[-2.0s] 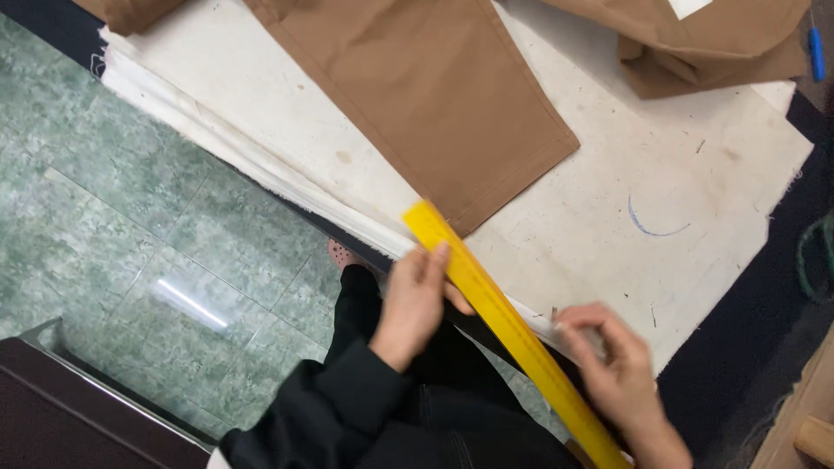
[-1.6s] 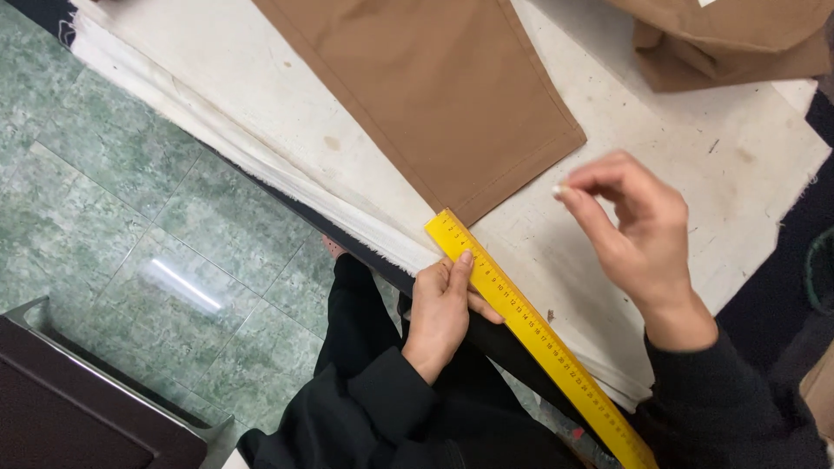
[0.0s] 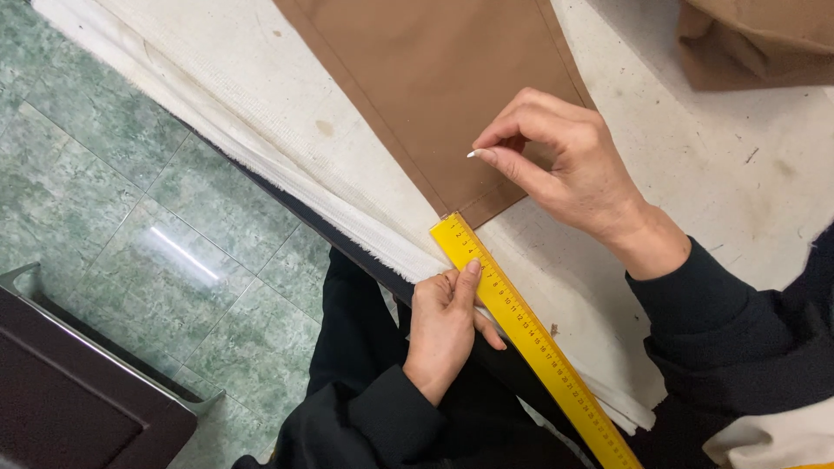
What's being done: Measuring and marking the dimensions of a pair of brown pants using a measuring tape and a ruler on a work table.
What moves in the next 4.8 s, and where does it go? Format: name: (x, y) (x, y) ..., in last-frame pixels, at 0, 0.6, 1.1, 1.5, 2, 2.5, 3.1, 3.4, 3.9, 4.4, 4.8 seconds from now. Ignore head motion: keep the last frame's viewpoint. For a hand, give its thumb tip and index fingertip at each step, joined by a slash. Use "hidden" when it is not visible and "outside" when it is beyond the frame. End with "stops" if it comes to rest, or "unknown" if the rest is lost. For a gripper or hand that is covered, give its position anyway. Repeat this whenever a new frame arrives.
yellow ruler: (545, 352) (541, 349) (539, 347) (537, 347) (535, 349) (555, 348) (697, 277) (707, 273) (694, 275) (688, 274) (687, 270)
white tailor's chalk: (473, 154) (476, 155) (475, 155) (459, 186) (443, 215) (553, 151) (694, 50) (687, 58) (685, 68) (679, 71) (672, 71)
left hand: (476, 262)/(487, 300) (474, 263)/(482, 302) (474, 263)/(477, 303) (478, 263)/(482, 305) (474, 263)/(476, 300) (493, 262)/(502, 304) (606, 163)/(618, 204) (619, 164)/(632, 205) (614, 177)/(628, 208) stops
right hand: (479, 146)/(480, 149) (481, 152)/(484, 152) (482, 153)/(483, 150) (464, 194)/(457, 180) (447, 210)/(450, 211) (556, 147)/(562, 143) (703, 45)/(705, 45) (700, 53)/(698, 54) (693, 63)/(695, 65) (689, 66)/(687, 68) (679, 68)/(681, 67)

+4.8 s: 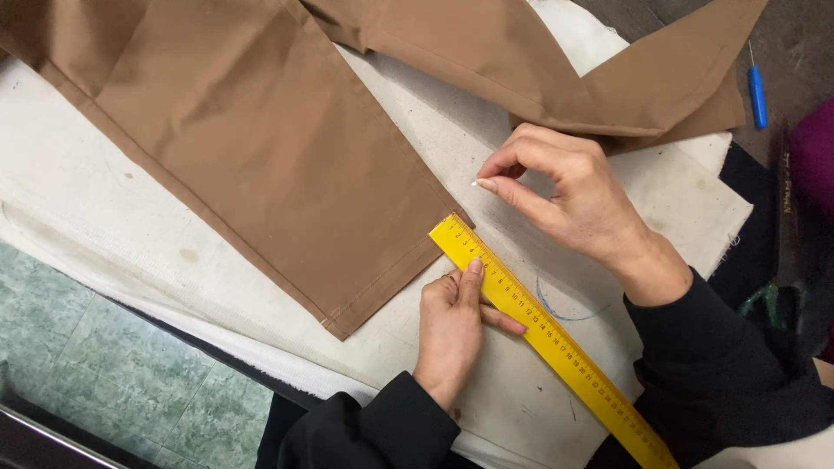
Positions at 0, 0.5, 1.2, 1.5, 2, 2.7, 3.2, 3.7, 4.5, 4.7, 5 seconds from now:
yellow ruler: (556, 347) (559, 344) (558, 343) (560, 345) (573, 382) (369, 287) (284, 306) (293, 319) (300, 315) (291, 322) (263, 348)
white tailor's chalk: (476, 182) (454, 200) (451, 214) (463, 235) (486, 281) (677, 14) (494, 186) (476, 200) (466, 203) (464, 202) (455, 207)
yellow and white measuring tape: hidden hidden hidden hidden (405, 406) (157, 416) hidden hidden hidden hidden hidden
left hand: (478, 261)/(496, 287) (481, 263)/(499, 288) (482, 262)/(502, 290) (483, 263)/(503, 290) (529, 324)/(521, 362) (167, 466)/outside (258, 364)/(246, 306) (270, 363)/(265, 305) (275, 365)/(268, 309) (275, 368)/(268, 310) (162, 370)/(158, 332)
right hand: (481, 179)/(482, 180) (460, 196)/(459, 197) (453, 211)/(460, 209) (482, 201)/(488, 202) (498, 278)/(493, 274) outside/(768, 27) (490, 192)/(498, 192) (477, 206)/(482, 190) (465, 207)/(468, 196) (463, 206)/(466, 198) (454, 210)/(458, 202)

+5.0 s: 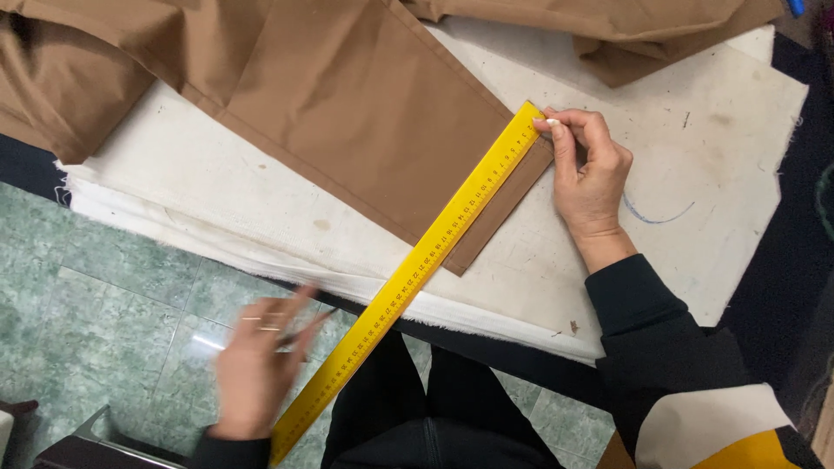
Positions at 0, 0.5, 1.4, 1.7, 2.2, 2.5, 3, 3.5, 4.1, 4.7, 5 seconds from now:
yellow ruler: (407, 280) (412, 273) (417, 264) (417, 262) (429, 253) (431, 252) (426, 256) (425, 258) stops
white tailor's chalk: (553, 122) (555, 122) (555, 121) (554, 120) (555, 120) (557, 119) (556, 118) (557, 119) (557, 121) (582, 106) (552, 133)
yellow and white measuring tape: hidden (318, 210) (301, 234) (302, 234) (302, 234) (303, 233) (303, 233) (303, 217) (330, 179) (338, 183) (344, 183)
left hand: (318, 322)/(312, 288) (436, 285)/(453, 210) (437, 280)/(435, 224) (438, 276)/(436, 225) (434, 274)/(444, 225) (434, 272)/(444, 226) (437, 271)/(444, 225) (422, 246)/(446, 223) (423, 244)/(490, 175) stops
right hand: (553, 124)/(553, 118) (556, 123)/(550, 123) (554, 119)/(554, 118) (554, 119)/(554, 118) (559, 120)/(550, 119) (557, 119)/(549, 120) (558, 118)/(552, 119) (560, 117)/(554, 118) (557, 122)/(552, 121) (584, 111)/(581, 108) (558, 137)/(559, 133)

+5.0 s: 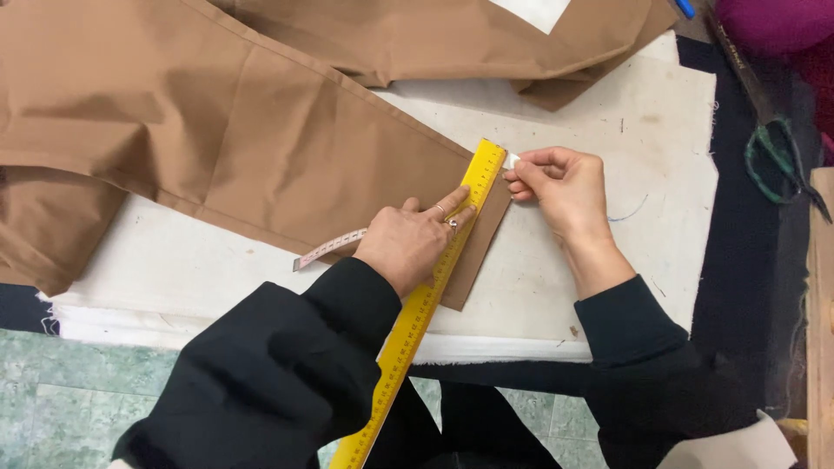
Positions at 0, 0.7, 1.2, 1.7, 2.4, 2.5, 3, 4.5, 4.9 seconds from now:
white tailor's chalk: (511, 160) (501, 170) (494, 190) (494, 187) (480, 224) (473, 238) (452, 283) (522, 185) (512, 181)
left hand: (420, 284)/(466, 209) (423, 285)/(463, 209) (424, 283)/(464, 208) (424, 283)/(464, 209) (423, 284)/(463, 209) (423, 284)/(463, 209) (419, 274)/(461, 209) (429, 238)/(467, 208) (424, 241)/(466, 206)
right hand: (517, 164)/(516, 159) (507, 173)/(507, 179) (499, 188)/(500, 195) (502, 191)/(497, 199) (484, 223)/(484, 227) (479, 235)/(478, 239) (456, 281)/(459, 288) (528, 193)/(523, 192) (519, 182)/(517, 180)

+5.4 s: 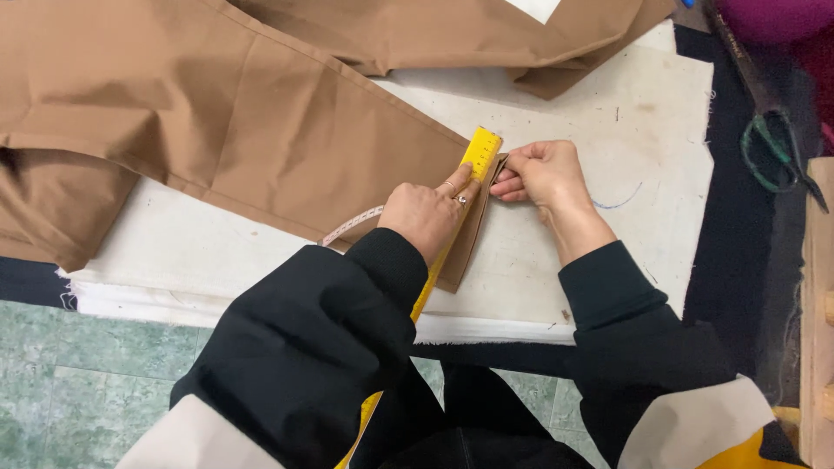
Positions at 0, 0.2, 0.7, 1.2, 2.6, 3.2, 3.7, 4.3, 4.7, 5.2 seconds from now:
yellow ruler: (422, 289) (423, 289) (423, 288) (423, 291) (419, 290) (406, 301) (415, 280) (367, 180) (696, 102) (712, 128)
white tailor's chalk: (504, 159) (501, 155) (504, 164) (503, 174) (452, 279) (453, 302) (473, 278) (521, 313) (750, 220) (740, 220)
yellow and white measuring tape: (353, 223) (354, 221) (353, 220) (353, 220) (356, 220) (324, 252) (324, 331) (448, 376) (417, 378) (389, 381)
left hand: (431, 211)/(469, 184) (433, 208)/(471, 183) (435, 206)/(473, 182) (433, 208)/(472, 182) (438, 207)/(472, 183) (424, 249)/(438, 204) (429, 300)/(406, 274) (388, 184)/(370, 184) (462, 274)/(452, 269) (376, 300)/(376, 301)
right hand: (509, 163)/(503, 164) (508, 162)/(502, 164) (508, 169)/(502, 173) (502, 178)/(503, 180) (453, 282)/(456, 285) (460, 306)/(459, 302) (480, 286)/(478, 278) (546, 331)/(546, 329) (759, 233)/(763, 226) (752, 224)/(751, 225)

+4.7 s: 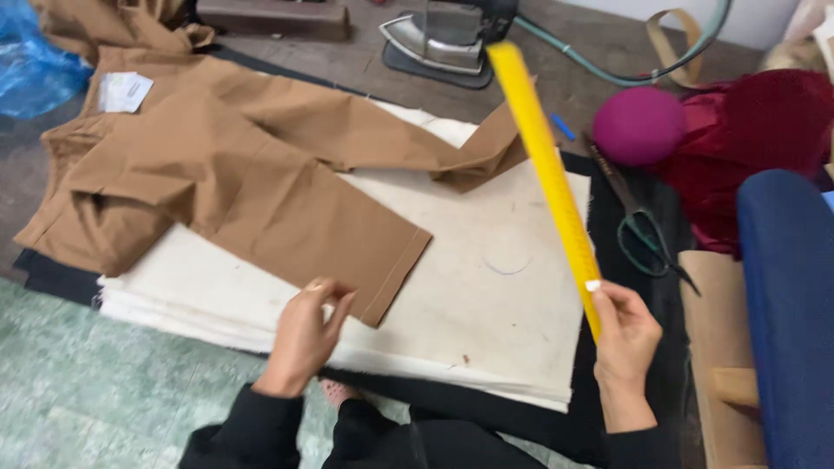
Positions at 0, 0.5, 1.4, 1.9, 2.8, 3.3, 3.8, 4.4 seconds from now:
yellow ruler: (560, 202) (604, 225) (604, 254) stops
white tailor's chalk: (593, 285) (623, 298) (531, 262) stops
yellow and white measuring tape: (295, 350) (288, 367) (225, 315) (184, 280) hidden hidden (291, 63) (289, 63)
blue-handled seam ripper: (560, 125) (560, 125) (560, 125) (560, 125) (560, 125) (553, 121) (547, 135) (550, 195)
left hand: (354, 294)/(352, 293) (294, 309)/(297, 313) (327, 278)/(335, 275) outside unknown
right hand: (592, 293)/(596, 288) (628, 300)/(628, 301) (335, 358)/(320, 291) (330, 305)/(344, 311) (450, 228)/(449, 214) (551, 138)/(549, 134) (550, 140)/(551, 125) (537, 192)/(535, 186)

